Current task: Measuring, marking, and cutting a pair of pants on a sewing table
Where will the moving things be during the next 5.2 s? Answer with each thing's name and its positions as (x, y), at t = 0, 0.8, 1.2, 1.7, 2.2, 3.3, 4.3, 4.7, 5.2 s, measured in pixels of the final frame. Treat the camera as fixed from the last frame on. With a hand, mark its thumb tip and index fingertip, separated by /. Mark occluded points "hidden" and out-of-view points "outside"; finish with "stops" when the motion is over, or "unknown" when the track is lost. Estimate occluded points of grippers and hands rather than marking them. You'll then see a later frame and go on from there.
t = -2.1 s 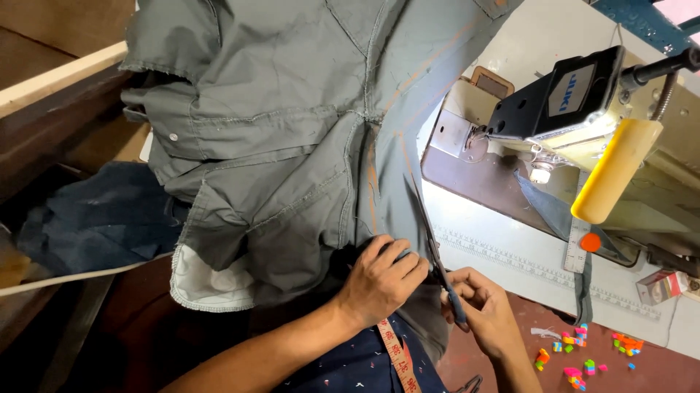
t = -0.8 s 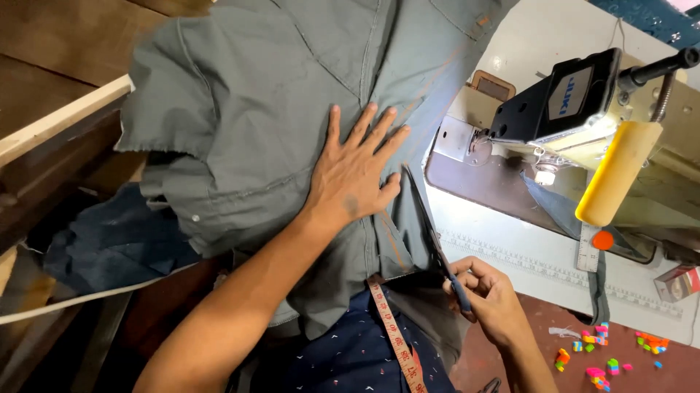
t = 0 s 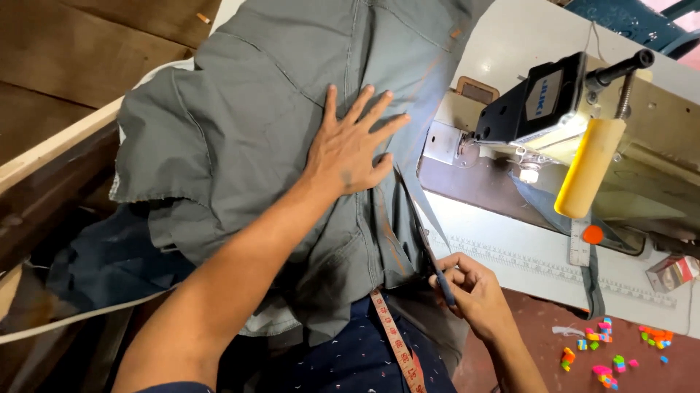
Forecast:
gray pants: (301, 164) (298, 179) (296, 178) (300, 177) (303, 175) (306, 168) (306, 168) (306, 164) (307, 161)
large tailor's scissors: (429, 249) (442, 269) (437, 271) (440, 278) (439, 287) (427, 263) (422, 245) (421, 237) (416, 228)
left hand: (391, 155)/(408, 116) (399, 183)/(407, 140) (399, 185)/(400, 139) (399, 196)/(392, 148) (402, 200)/(392, 149) (404, 194)/(393, 139) (396, 196)/(383, 145) stops
right hand: (431, 279)/(435, 278) (449, 313)/(454, 311) (434, 304)/(442, 307) (439, 317)/(442, 320) (435, 327)/(440, 322) (420, 295)/(429, 298) (417, 281)/(424, 286) (413, 267)/(417, 270) (415, 263)/(418, 255)

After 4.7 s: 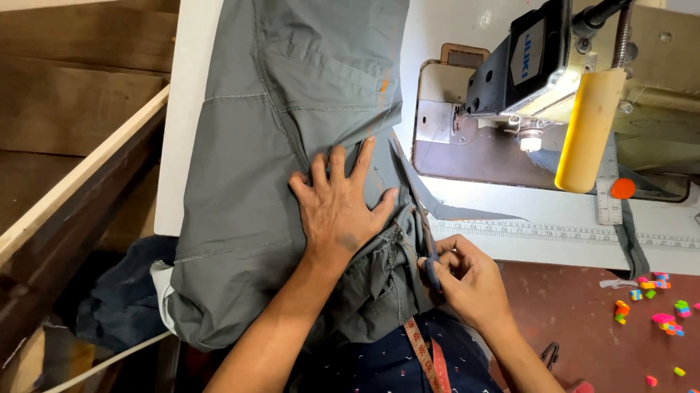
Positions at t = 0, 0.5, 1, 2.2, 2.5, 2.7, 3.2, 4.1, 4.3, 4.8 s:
gray pants: (293, 175) (294, 172) (294, 171) (292, 171) (277, 169) (280, 172) (294, 169) (293, 170) (291, 167) (331, 193)
large tailor's scissors: (427, 227) (422, 217) (422, 215) (537, 203) stops
left hand: (392, 188)/(369, 140) (389, 190)/(370, 139) (390, 189)/(370, 137) (369, 101)/(362, 57) (356, 157)/(359, 137) (347, 183)/(376, 172) (351, 185)/(365, 185) (365, 193)/(367, 186) (362, 184)/(363, 185) (353, 167)/(351, 174)
right hand: (424, 259)/(429, 261) (427, 253)/(428, 244) (426, 248)/(427, 238) (537, 258)/(546, 228) (426, 279)/(442, 272) (433, 281)/(446, 287) (470, 320)/(486, 318) (472, 294)/(469, 279) (470, 305)/(490, 317) (504, 284)/(503, 294)

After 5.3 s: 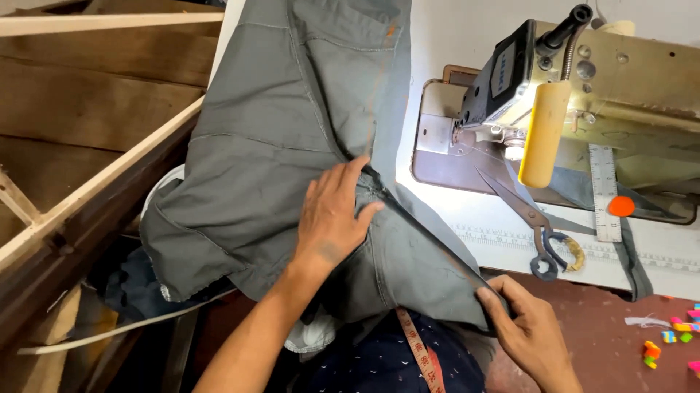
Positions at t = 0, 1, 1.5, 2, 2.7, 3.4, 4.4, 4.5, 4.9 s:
gray pants: (306, 175) (300, 174) (300, 172) (302, 170) (300, 169) (300, 181) (306, 189) (301, 192) (314, 194)
left hand: (380, 204)/(365, 161) (355, 204)/(343, 181) (353, 201)/(345, 183) (363, 193)/(355, 167) (373, 180)/(363, 187) (389, 224)/(379, 234) (332, 352)/(325, 369) (325, 358)/(315, 373) (248, 279)/(247, 274)
right hand: (483, 291)/(486, 308) (385, 338)/(404, 347) (391, 341)/(402, 342) (467, 289)/(474, 302) (467, 291)/(477, 309) (465, 289)/(475, 305) (418, 250)/(418, 252) (429, 260)/(428, 265) (478, 303)/(484, 288)

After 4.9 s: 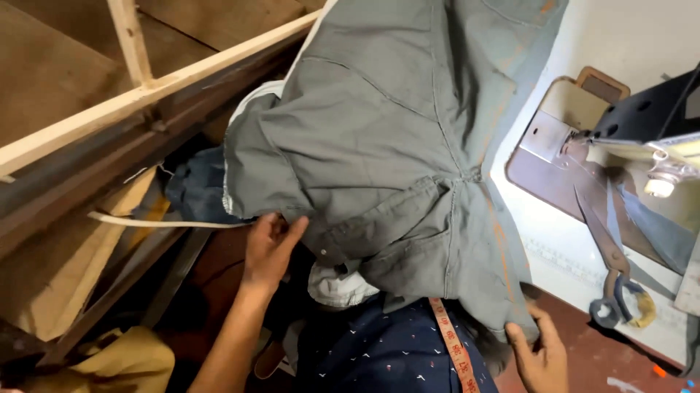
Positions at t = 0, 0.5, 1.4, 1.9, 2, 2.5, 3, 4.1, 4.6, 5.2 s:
gray pants: (388, 158) (411, 158) (400, 140) (401, 135) (404, 121) (425, 136) (420, 138) (423, 98) (415, 120) (435, 104)
left hand: (301, 221)/(298, 216) (286, 131)/(275, 157) (318, 199)/(308, 149) (358, 142)/(345, 155) (382, 128)/(374, 147) (362, 175)/(348, 155) (327, 158)/(312, 146) (463, 114)/(456, 129) (439, 113)/(435, 133) (452, 128)/(448, 144)

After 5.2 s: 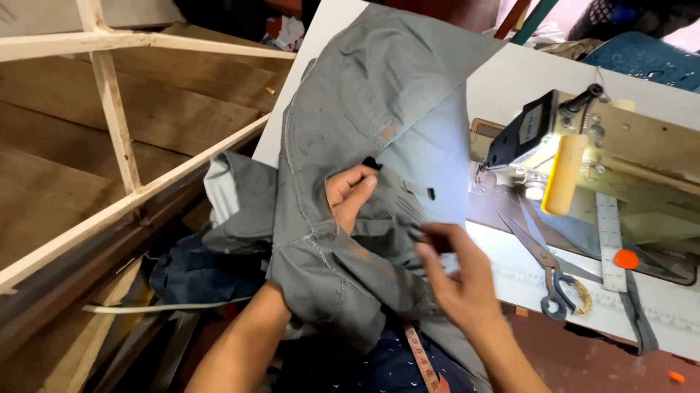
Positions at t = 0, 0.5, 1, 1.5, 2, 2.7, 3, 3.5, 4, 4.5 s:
gray pants: (361, 164) (357, 174) (367, 175) (352, 190) (346, 176) (347, 170) (345, 166) (343, 170) stops
large tailor's scissors: (547, 261) (547, 261) (547, 261) (547, 261) (547, 261) (547, 261) (547, 261) (547, 261) (536, 253) (534, 251)
left hand: (376, 178)/(378, 190) (399, 196)/(411, 168) (402, 165)/(413, 152) (372, 193)/(375, 150) (365, 131)/(355, 85) (379, 217)/(373, 210) (372, 202)/(360, 194) (377, 204)/(381, 204) (371, 199)/(358, 215) (372, 195)/(367, 208)
right hand: (421, 245)/(426, 229) (410, 210)/(420, 196) (441, 219)/(433, 215) (453, 196)/(449, 193) (446, 249)/(447, 229) (452, 220)/(452, 218) (433, 167)/(440, 174) (427, 169)/(440, 155) (517, 250)/(540, 233) (524, 252)/(533, 241)

